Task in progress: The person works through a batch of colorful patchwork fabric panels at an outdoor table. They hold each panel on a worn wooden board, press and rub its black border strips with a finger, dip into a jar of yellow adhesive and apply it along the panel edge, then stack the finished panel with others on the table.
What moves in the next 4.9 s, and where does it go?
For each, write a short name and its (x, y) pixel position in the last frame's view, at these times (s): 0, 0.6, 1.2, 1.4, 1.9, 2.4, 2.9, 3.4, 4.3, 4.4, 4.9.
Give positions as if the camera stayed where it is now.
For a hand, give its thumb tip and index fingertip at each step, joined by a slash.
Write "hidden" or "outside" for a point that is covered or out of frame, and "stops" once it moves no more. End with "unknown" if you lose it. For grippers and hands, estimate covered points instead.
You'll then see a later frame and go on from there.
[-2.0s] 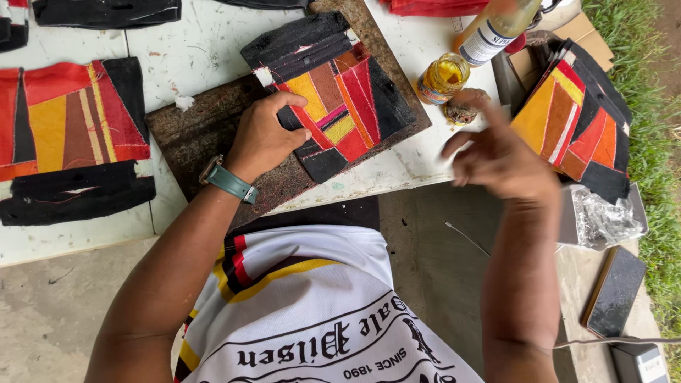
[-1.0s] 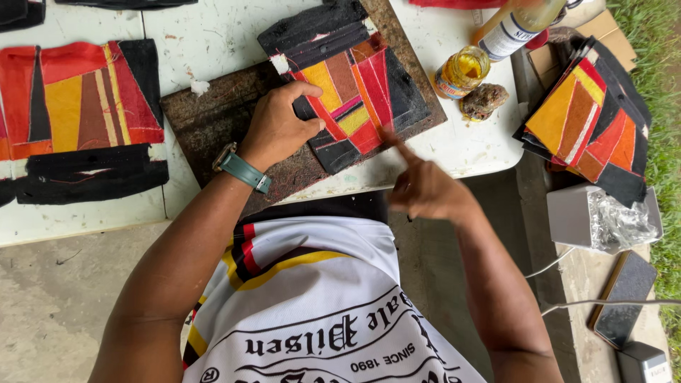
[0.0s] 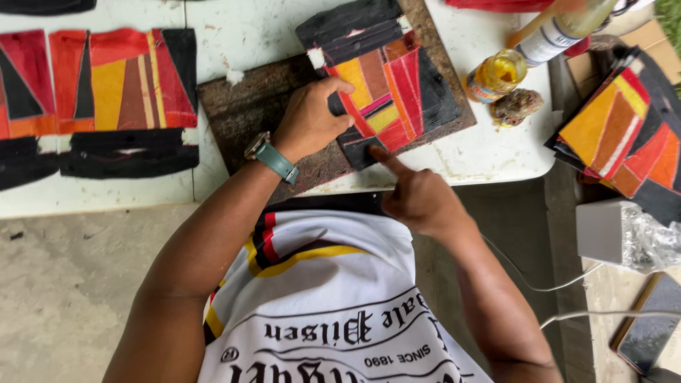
patchwork panel with a thin pink stripe: (376, 82) (374, 86) (375, 86) (375, 87) (372, 86) (339, 67) (360, 106) (364, 92) (368, 92) stops
left hand: (350, 118)/(348, 90) (347, 114)/(320, 32) (364, 66)/(344, 5) (365, 67)/(342, 14) (363, 36)/outside (302, 35)/(300, 17) (320, 112)/(322, 93) (334, 124)/(333, 113) (336, 123)/(333, 110) (338, 120)/(331, 107) (337, 121)/(331, 103)
right hand: (396, 202)/(379, 153) (418, 178)/(399, 136) (379, 196)/(364, 158) (410, 183)/(390, 135) (458, 161)/(448, 109) (466, 155)/(488, 96) (496, 117)/(490, 78) (510, 160)/(513, 110) (409, 202)/(399, 133) (399, 209)/(388, 143) (388, 196)/(372, 146)

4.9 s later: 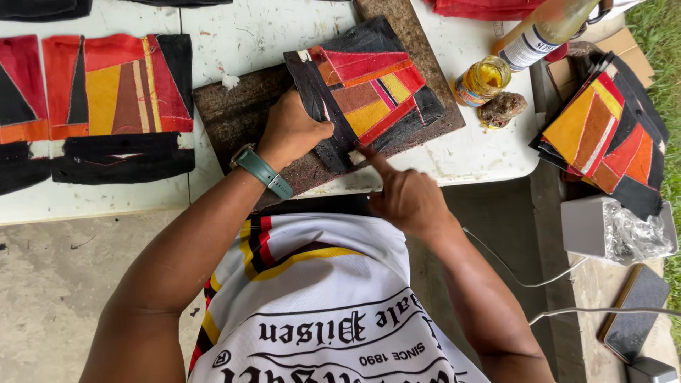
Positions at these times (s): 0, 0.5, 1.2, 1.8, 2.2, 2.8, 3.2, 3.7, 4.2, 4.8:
left hand: (330, 124)/(323, 107) (332, 124)/(325, 101) (329, 126)/(324, 111) (331, 125)/(324, 103) (332, 124)/(325, 104) (330, 118)/(320, 88) (331, 118)/(321, 88) (330, 119)/(320, 95) (332, 115)/(327, 99) (335, 89)/(332, 78)
right hand: (381, 197)/(365, 149) (400, 187)/(377, 143) (418, 189)/(415, 132) (408, 167)/(394, 137) (392, 189)/(392, 131) (354, 216)/(356, 152) (370, 179)/(360, 139) (356, 221)/(347, 160) (434, 161)/(437, 107) (411, 169)/(415, 123)

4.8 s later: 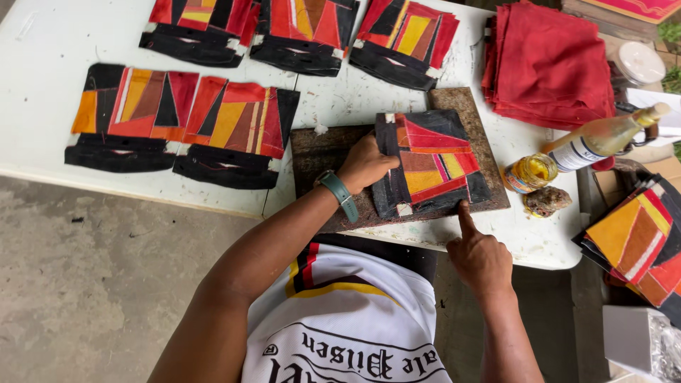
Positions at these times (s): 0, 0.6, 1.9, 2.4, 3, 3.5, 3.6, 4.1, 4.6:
patchwork panel with a thin pink stripe: (428, 163) (445, 113) (239, 144) stops
patchwork panel with a large yellow corner: (642, 243) (642, 243) (642, 243) (642, 243) (667, 257) outside (608, 361) (405, 164) (415, 159)
left hand: (401, 158)/(399, 149) (390, 135)/(389, 116) (394, 170)/(417, 151) (507, 191)/(536, 182) (457, 232)/(468, 232) (469, 225)/(475, 216) (491, 245)/(496, 228) (391, 157)/(388, 139) (383, 171)/(385, 142)
right hand: (455, 242)/(465, 201) (474, 240)/(542, 198) (388, 262)/(445, 182) (498, 236)/(557, 181) (636, 274)/outside outside outside (535, 194)/(584, 152) (541, 212)/(527, 176)

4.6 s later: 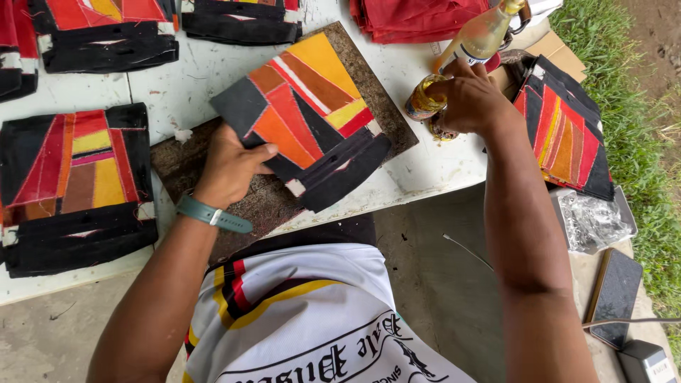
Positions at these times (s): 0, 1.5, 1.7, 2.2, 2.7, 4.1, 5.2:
patchwork panel with a large yellow corner: (303, 120) (317, 113) (318, 116) stops
left hand: (274, 147)/(264, 113) (287, 137)/(275, 101) stops
right hand: (446, 128)/(424, 94) (341, 261)/(324, 189) (364, 233)/(350, 175) (386, 200)/(389, 136) (354, 229)/(343, 171) (382, 198)/(365, 161) (355, 220)/(338, 183)

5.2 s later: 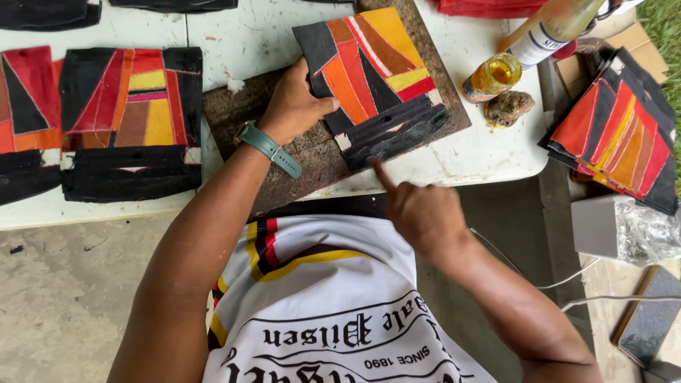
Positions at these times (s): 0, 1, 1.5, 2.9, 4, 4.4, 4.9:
patchwork panel with a large yellow corner: (370, 87) (375, 89) (378, 90) (371, 100) stops
left hand: (336, 101)/(328, 61) (350, 71)/(334, 23) (367, 69)/(345, 16) (338, 131)/(343, 102) stops
right hand: (393, 197)/(381, 157) (508, 103)/(515, 85) (379, 220)/(371, 161) (521, 157)/(517, 103) (389, 225)/(387, 159) (398, 206)/(407, 136) (398, 202)/(399, 134)

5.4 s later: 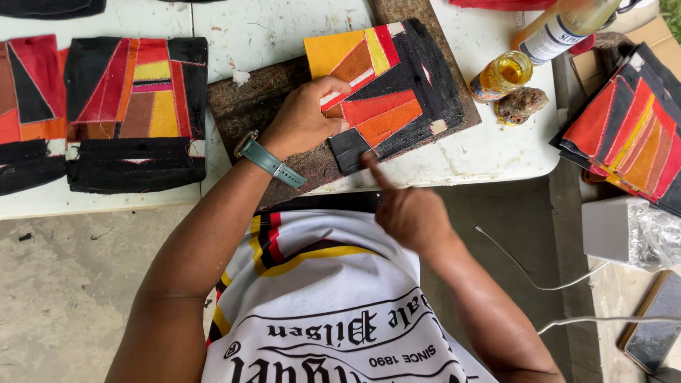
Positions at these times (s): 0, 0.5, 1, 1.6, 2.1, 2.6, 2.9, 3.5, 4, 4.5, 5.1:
patchwork panel with a large yellow corner: (383, 93) (383, 93) (380, 94) (379, 95) (377, 95) (383, 93) (383, 94) (355, 82) (381, 90) stops
left hand: (346, 125)/(348, 92) (346, 126)/(347, 92) (345, 126)/(345, 89) (334, 85)/(315, 32) (329, 92)/(314, 37) (338, 69)/(324, 18) (364, 59)/(342, 26) (320, 86)/(320, 58) (346, 124)/(347, 98) (352, 133)/(342, 103) (330, 99)/(309, 58)
right hand: (387, 205)/(374, 157) (464, 167)/(473, 110) (449, 177)/(440, 120) (510, 101)/(519, 83) (503, 119)/(524, 77) (384, 218)/(366, 148) (395, 211)/(380, 181) (508, 116)/(498, 75) (537, 154)/(547, 92) (444, 187)/(447, 123) (445, 183)/(450, 119)

